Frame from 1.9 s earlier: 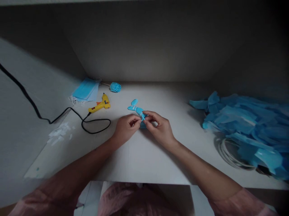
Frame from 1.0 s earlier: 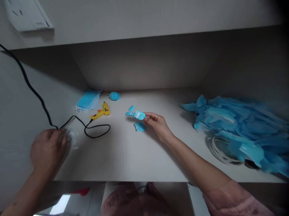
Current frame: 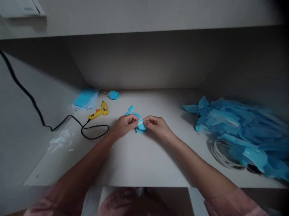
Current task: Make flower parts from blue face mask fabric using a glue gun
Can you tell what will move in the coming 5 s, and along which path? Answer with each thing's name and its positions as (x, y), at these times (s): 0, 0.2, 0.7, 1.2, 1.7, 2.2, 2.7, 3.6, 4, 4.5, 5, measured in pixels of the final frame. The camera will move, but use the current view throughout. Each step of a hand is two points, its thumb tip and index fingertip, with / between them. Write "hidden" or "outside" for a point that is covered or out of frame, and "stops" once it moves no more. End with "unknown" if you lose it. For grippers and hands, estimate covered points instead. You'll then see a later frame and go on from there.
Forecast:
left hand: (140, 122)/(138, 123) (139, 120)/(138, 122) (138, 121)/(139, 122) (139, 121)/(139, 122) (137, 121)/(139, 124) (134, 116)/(136, 116) (140, 122)/(139, 124) stops

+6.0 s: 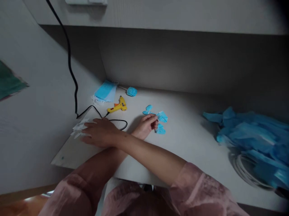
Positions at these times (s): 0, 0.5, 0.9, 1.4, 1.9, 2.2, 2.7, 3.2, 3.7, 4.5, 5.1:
blue fabric petal: (163, 117) (163, 115) (164, 117) (190, 120) (177, 115) (179, 123) (177, 128) (172, 129) (169, 126) (165, 121) (167, 121)
blue petal cluster on a stick: (160, 129) (160, 129) (160, 129) (160, 129) (160, 129) (160, 129) (165, 127) (171, 132) (171, 130) (168, 128) (169, 128)
left hand: (159, 116)/(156, 119) (155, 116)/(158, 120) (161, 118)/(159, 118) (117, 152)/(119, 154) (131, 129)/(134, 127) (155, 124)/(156, 126) (157, 126)/(158, 128) (165, 125)/(165, 125) (166, 129)/(165, 133) (163, 122)/(160, 129) (166, 124)/(163, 131)
right hand: (84, 138)/(83, 135) (138, 113)/(129, 107) (170, 117)/(167, 118) (195, 119)/(194, 121) (182, 115)/(179, 117) (183, 121)/(179, 124) (181, 124)/(178, 128) (177, 125)/(173, 128) (176, 122)/(172, 125) (171, 127)/(170, 123) (171, 126)/(171, 123)

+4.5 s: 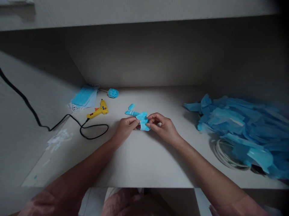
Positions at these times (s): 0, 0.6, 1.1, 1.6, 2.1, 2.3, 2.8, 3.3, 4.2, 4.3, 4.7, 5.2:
blue petal cluster on a stick: (144, 125) (145, 125) (144, 122) (146, 123) (146, 123) (147, 125) (147, 125) (149, 128) (146, 135) stops
blue fabric petal: (135, 114) (135, 114) (135, 114) (135, 114) (135, 114) (135, 114) (135, 114) (136, 115) (140, 112) (142, 113) (146, 119) (145, 119)
left hand: (140, 120)/(138, 127) (142, 122)/(140, 129) (141, 120)/(140, 121) (143, 121)/(143, 121) (142, 122)/(140, 127) (144, 125)/(141, 129) (142, 120)/(139, 127) (133, 114)/(134, 117) (138, 112)/(139, 114) (139, 112)/(140, 115) (142, 115)/(143, 121) (144, 118)/(141, 122)
right hand: (147, 124)/(147, 120) (148, 123)/(148, 119) (155, 114)/(153, 110) (148, 122)/(144, 114) (150, 119)/(146, 112) (147, 123)/(144, 113) (148, 123)/(146, 111) (149, 121)/(146, 116) (153, 116)/(150, 111) (153, 116)/(148, 111) (149, 119)/(151, 124) (149, 120)/(150, 126)

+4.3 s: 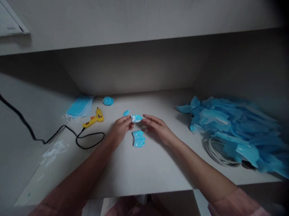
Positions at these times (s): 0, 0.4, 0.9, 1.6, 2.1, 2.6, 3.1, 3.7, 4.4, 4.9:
blue fabric petal: (137, 119) (140, 124) (139, 125) (141, 121) (142, 122) (142, 123) (142, 124) (140, 120) (140, 125) (136, 121)
left hand: (133, 118)/(134, 121) (135, 121)/(137, 126) (138, 124)/(135, 128) (138, 127)/(139, 126) (138, 128)/(139, 129) (137, 128)/(139, 130) (136, 129)/(139, 130) (137, 123)/(138, 130) (139, 127)/(137, 131) (135, 124)/(133, 128)
right hand: (145, 121)/(142, 116) (142, 124)/(144, 129) (142, 126)/(144, 131) (142, 125)/(142, 128) (142, 128)/(142, 131) (142, 128)/(143, 132) (142, 127)/(143, 132) (143, 124)/(145, 128) (141, 129)/(144, 133) unknown

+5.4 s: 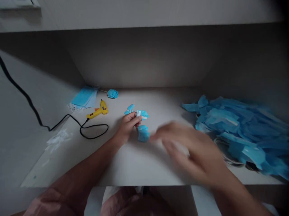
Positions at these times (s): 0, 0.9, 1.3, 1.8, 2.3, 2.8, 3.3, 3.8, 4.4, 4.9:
blue fabric petal: (142, 115) (146, 115) (149, 116) (149, 117) (148, 117) (152, 111) (148, 115) (145, 117) (146, 126) (145, 126)
left hand: (142, 117)/(139, 122) (143, 119)/(143, 121) (145, 123)/(147, 122) (143, 122)/(146, 124) (142, 121)/(144, 123) (102, 121)/(101, 126) (61, 141)/(65, 132) (143, 115)/(142, 118) (145, 121)/(141, 125) (143, 121)/(141, 125)
right hand: (162, 137)/(157, 129) (148, 119)/(150, 123) (149, 122)/(149, 124) (149, 123)/(149, 125) (149, 121)/(150, 124) (157, 115)/(156, 118) (152, 118)/(152, 121) (150, 120)/(149, 124) (148, 123)/(147, 125) (148, 123)/(147, 125)

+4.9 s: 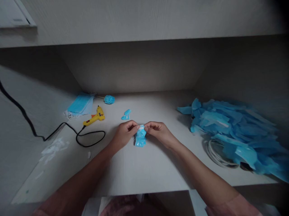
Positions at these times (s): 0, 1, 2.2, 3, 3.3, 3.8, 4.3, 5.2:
blue fabric petal: (141, 131) (142, 130) (142, 130) (144, 125) (147, 121) (148, 121) (149, 120) (147, 132)
left hand: (139, 126)/(137, 131) (139, 128)/(140, 130) (139, 128)/(140, 130) (132, 122)/(132, 124) (115, 143)/(116, 147) (56, 148)/(55, 148) (53, 169)/(55, 163) (136, 132)/(136, 134)
right hand: (144, 128)/(144, 130) (143, 129)/(142, 130) (144, 128)/(143, 130) (148, 123)/(148, 126) (151, 121)/(150, 122) (151, 119)/(151, 120) (152, 117)/(152, 118) (148, 127)/(144, 127)

